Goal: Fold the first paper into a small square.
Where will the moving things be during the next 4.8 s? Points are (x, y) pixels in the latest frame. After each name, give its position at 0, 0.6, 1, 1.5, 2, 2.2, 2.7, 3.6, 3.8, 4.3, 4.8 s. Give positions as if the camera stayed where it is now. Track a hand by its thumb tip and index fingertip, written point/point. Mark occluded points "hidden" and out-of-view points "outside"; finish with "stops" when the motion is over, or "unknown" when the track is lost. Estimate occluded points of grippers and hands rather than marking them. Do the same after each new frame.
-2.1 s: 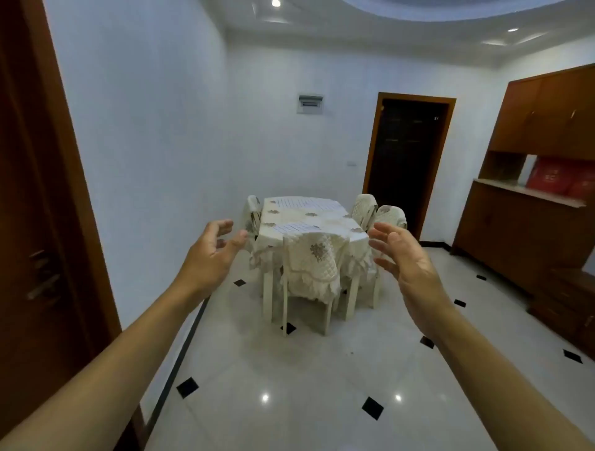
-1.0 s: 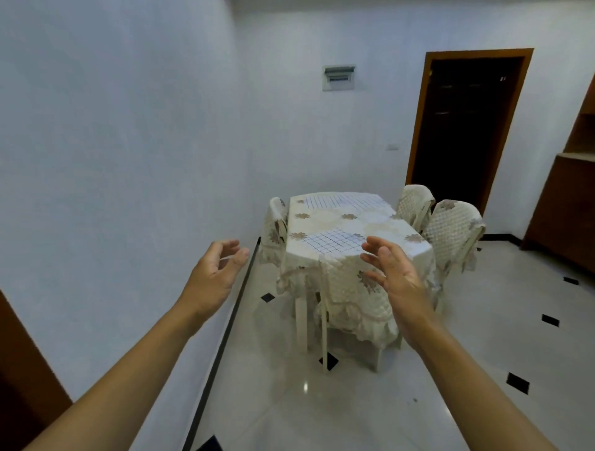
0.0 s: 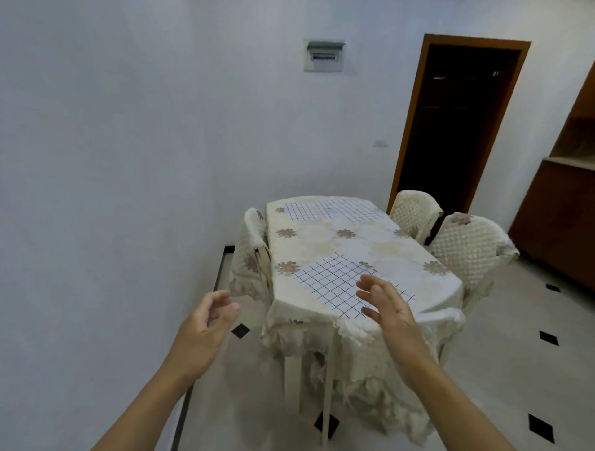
white grid-patterned sheet: (346, 284) (346, 284) (346, 284) (346, 284) (346, 284) (346, 284) (346, 284) (346, 284) (346, 284) (342, 280) (340, 269)
left hand: (237, 307)/(234, 293) (275, 238)/(268, 237) (267, 225)/(265, 225) (264, 224)/(265, 225) (296, 218)/(298, 218) (306, 220)/(310, 221) (303, 228)/(309, 230) (294, 251)/(300, 252) (293, 251)/(299, 253) (293, 253)/(299, 254) (300, 253)/(317, 244)
right hand: (373, 287)/(360, 278) (353, 237)/(347, 234) (330, 224)/(328, 223) (308, 223)/(309, 224) (327, 223)/(329, 223) (327, 226)/(332, 227) (309, 238)/(316, 242) (289, 269)/(300, 276) (288, 273)/(299, 278) (294, 279)/(295, 277) (302, 264)/(304, 263)

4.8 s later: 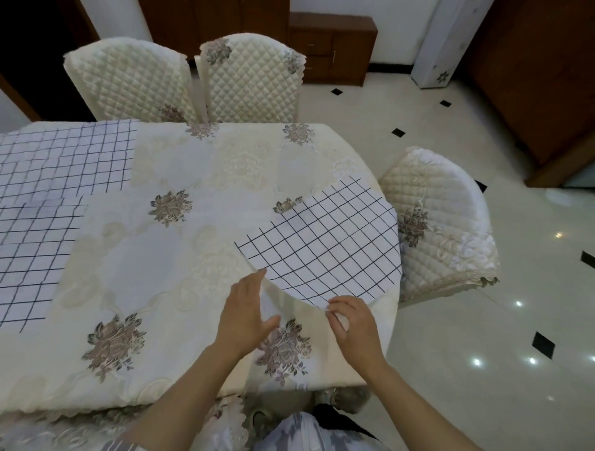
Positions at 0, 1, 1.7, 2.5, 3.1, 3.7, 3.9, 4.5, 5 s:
white grid-patterned sheet: (325, 245) (332, 251) (261, 267) (290, 268) (293, 252) (292, 245) (293, 247) stops
left hand: (279, 315)/(263, 271) (254, 272)/(254, 272) (159, 311)/(156, 312) (206, 269)/(205, 269) (213, 243)/(212, 242) (223, 211)/(222, 211) (225, 216)/(224, 216) (226, 215)/(224, 215) (236, 232)/(231, 221)
right hand: (329, 314)/(326, 311) (371, 305)/(369, 304) (298, 293)/(296, 291) (380, 292)/(379, 292) (368, 231)/(370, 231) (359, 211)/(359, 213) (357, 215)/(358, 217) (344, 209)/(347, 208) (334, 227)/(337, 220)

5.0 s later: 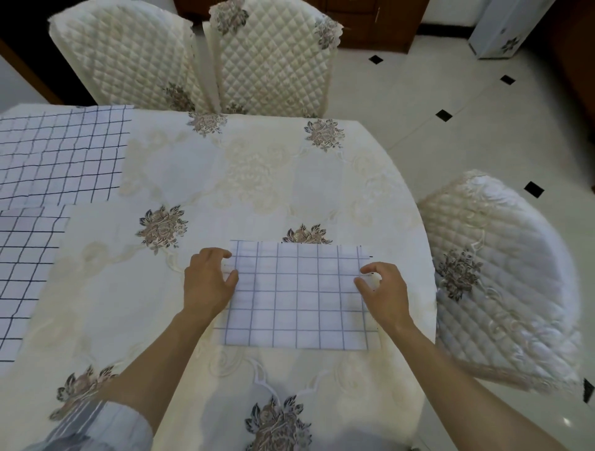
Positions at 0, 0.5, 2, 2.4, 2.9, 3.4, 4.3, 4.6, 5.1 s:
white grid-patterned sheet: (297, 295) (298, 294) (298, 294) (298, 294) (298, 294) (298, 294) (300, 293) (298, 294) (286, 339)
left hand: (234, 274)/(228, 259) (274, 324)/(265, 295) (209, 341)/(208, 319) (268, 346)/(255, 320) (341, 372)/(333, 333) (359, 368)/(357, 331) (380, 341)/(368, 332) (357, 352)/(356, 349) (320, 447)/(313, 444)
right hand: (356, 279)/(361, 271) (299, 332)/(308, 295) (367, 368)/(370, 365) (364, 358)/(370, 325) (378, 338)/(369, 311) (379, 342)/(368, 309) (374, 340)/(362, 301) (363, 339)/(349, 318) (362, 340)/(357, 341)

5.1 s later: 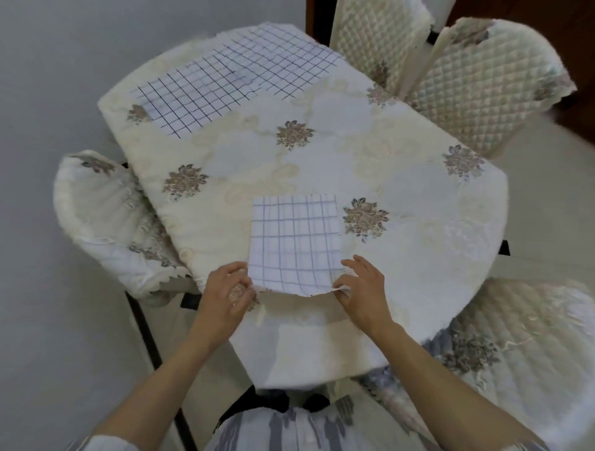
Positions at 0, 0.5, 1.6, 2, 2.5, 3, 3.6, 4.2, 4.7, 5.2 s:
white grid-patterned sheet: (295, 245) (282, 246) (287, 232) (291, 226) stops
left hand: (254, 289)/(252, 289) (240, 298)/(236, 267) (236, 267)/(240, 257) (245, 251)/(243, 257) (246, 248)/(243, 255) (246, 247)/(243, 255) (246, 246)/(242, 255) (253, 256)/(249, 239) stops
right hand: (337, 297)/(334, 291) (323, 290)/(322, 290) (322, 245)/(325, 237) (322, 217)/(329, 208) (312, 220)/(323, 226) (327, 244)/(330, 246) (330, 250)/(333, 254) (289, 242)/(305, 212) (283, 247)/(296, 219) (330, 257)/(336, 235)

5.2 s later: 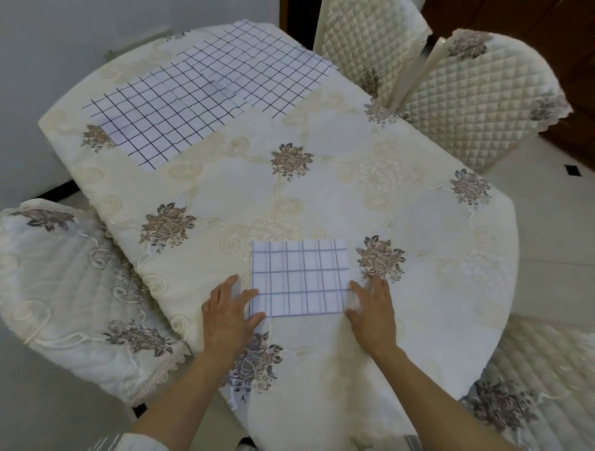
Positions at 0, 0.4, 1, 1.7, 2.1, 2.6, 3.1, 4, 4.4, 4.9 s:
white grid-patterned sheet: (300, 277) (300, 277) (300, 277) (300, 277) (300, 277) (300, 277) (301, 274) (305, 276) (310, 291) (322, 311)
left hand: (261, 316)/(255, 294) (247, 337)/(249, 308) (247, 333)/(263, 303) (278, 330)/(301, 297) (302, 324)/(301, 308) (292, 319)/(297, 312) (293, 311)/(295, 303) (261, 310)/(260, 311) (287, 334)/(285, 331) (272, 338)/(283, 327)
right hand: (348, 309)/(353, 282) (336, 314)/(330, 293) (325, 318)/(329, 287) (324, 314)/(328, 284) (327, 317)/(329, 285) (324, 318)/(328, 284) (321, 329)/(330, 301) (346, 312)/(340, 300) (323, 337)/(324, 324) (347, 336)/(345, 341)

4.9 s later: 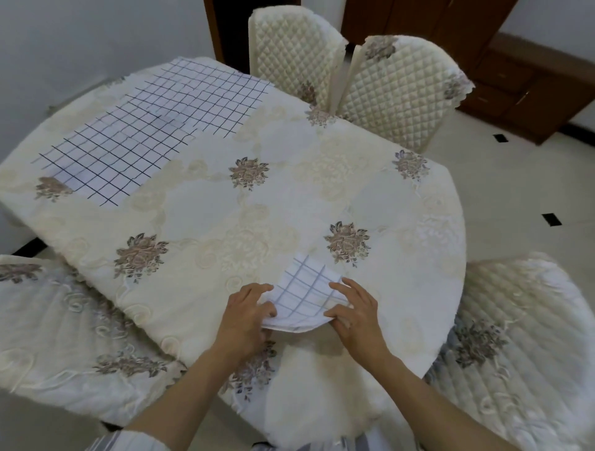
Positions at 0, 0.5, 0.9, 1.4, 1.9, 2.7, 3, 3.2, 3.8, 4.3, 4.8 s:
white grid-patterned sheet: (302, 295) (289, 303) (284, 317) (283, 310) (282, 304) stops
left hand: (262, 332)/(270, 319) (244, 343)/(249, 332) (255, 369)/(253, 359) (252, 350)/(254, 334) (252, 324)/(243, 337) (251, 319)/(246, 333) (251, 321)/(244, 331) (250, 321)/(243, 331) (287, 327)/(273, 295) (271, 331)/(261, 295) (255, 324)/(250, 292)
right hand: (329, 312)/(328, 317) (328, 328)/(323, 325) (324, 335)/(322, 332) (323, 326)/(320, 328) (318, 320)/(320, 325) (317, 320)/(326, 330) (317, 321)/(327, 310) (321, 322)/(319, 308) (312, 319)/(319, 278) (318, 317)/(319, 275) (290, 321)/(318, 277)

